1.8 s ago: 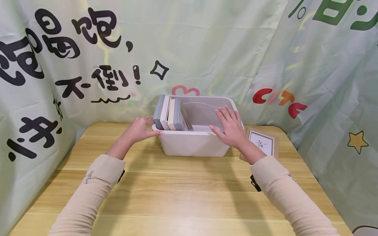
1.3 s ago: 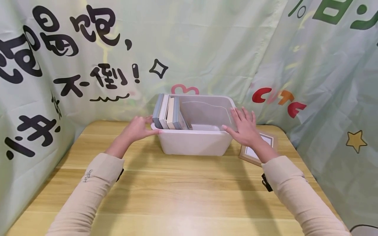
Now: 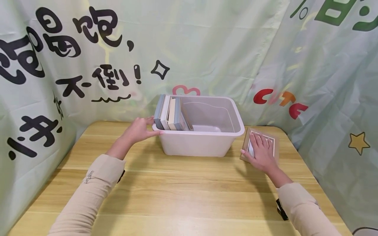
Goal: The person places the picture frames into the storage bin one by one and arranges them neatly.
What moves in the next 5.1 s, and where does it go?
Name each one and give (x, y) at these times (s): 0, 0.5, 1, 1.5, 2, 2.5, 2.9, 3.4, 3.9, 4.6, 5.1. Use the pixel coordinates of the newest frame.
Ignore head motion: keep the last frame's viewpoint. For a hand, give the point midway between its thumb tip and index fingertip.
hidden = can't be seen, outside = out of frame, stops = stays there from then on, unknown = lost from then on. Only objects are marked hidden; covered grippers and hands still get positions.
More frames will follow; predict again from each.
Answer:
wooden picture frame: (260, 148) (260, 148) (260, 149) (261, 149) (263, 151) (265, 153) (268, 155) (270, 157) (273, 160) (269, 163) (264, 164)
right hand: (249, 142) (246, 155) (245, 161) (246, 163) (250, 166) (254, 171) (260, 175) (266, 179) (272, 183) (274, 188) (275, 186)

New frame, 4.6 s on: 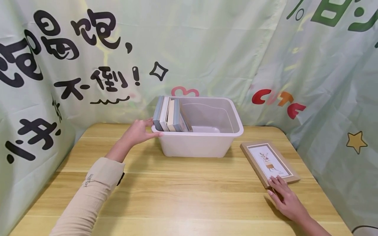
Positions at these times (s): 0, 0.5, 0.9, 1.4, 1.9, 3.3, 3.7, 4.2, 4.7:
wooden picture frame: (268, 163) (263, 163) (261, 163) (262, 163) (263, 162) (264, 163) (268, 164) (275, 166) (282, 164)
right hand: (273, 187) (274, 186) (273, 173) (257, 154) (245, 152) (239, 156) (244, 159) (256, 151) (267, 144)

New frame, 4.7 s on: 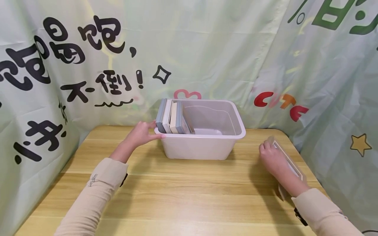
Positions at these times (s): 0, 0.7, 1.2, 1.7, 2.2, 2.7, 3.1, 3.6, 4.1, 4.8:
wooden picture frame: (285, 166) (292, 163) (284, 152) (282, 143) (287, 128) (284, 109) (271, 99) (257, 95) (236, 97) (218, 109)
right hand: (270, 146) (288, 142) (297, 136) (303, 127) (311, 111) (313, 98) (298, 80) (280, 73) (256, 80) (231, 98)

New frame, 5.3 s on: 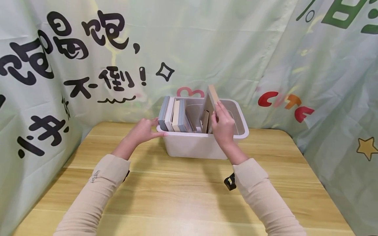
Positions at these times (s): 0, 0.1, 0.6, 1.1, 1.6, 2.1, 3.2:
wooden picture frame: (209, 113) (207, 114) (202, 117) (194, 117) (191, 117) (190, 118) hidden
right hand: (219, 107) (216, 109) (207, 115) (197, 117) (193, 122) (190, 123) unknown

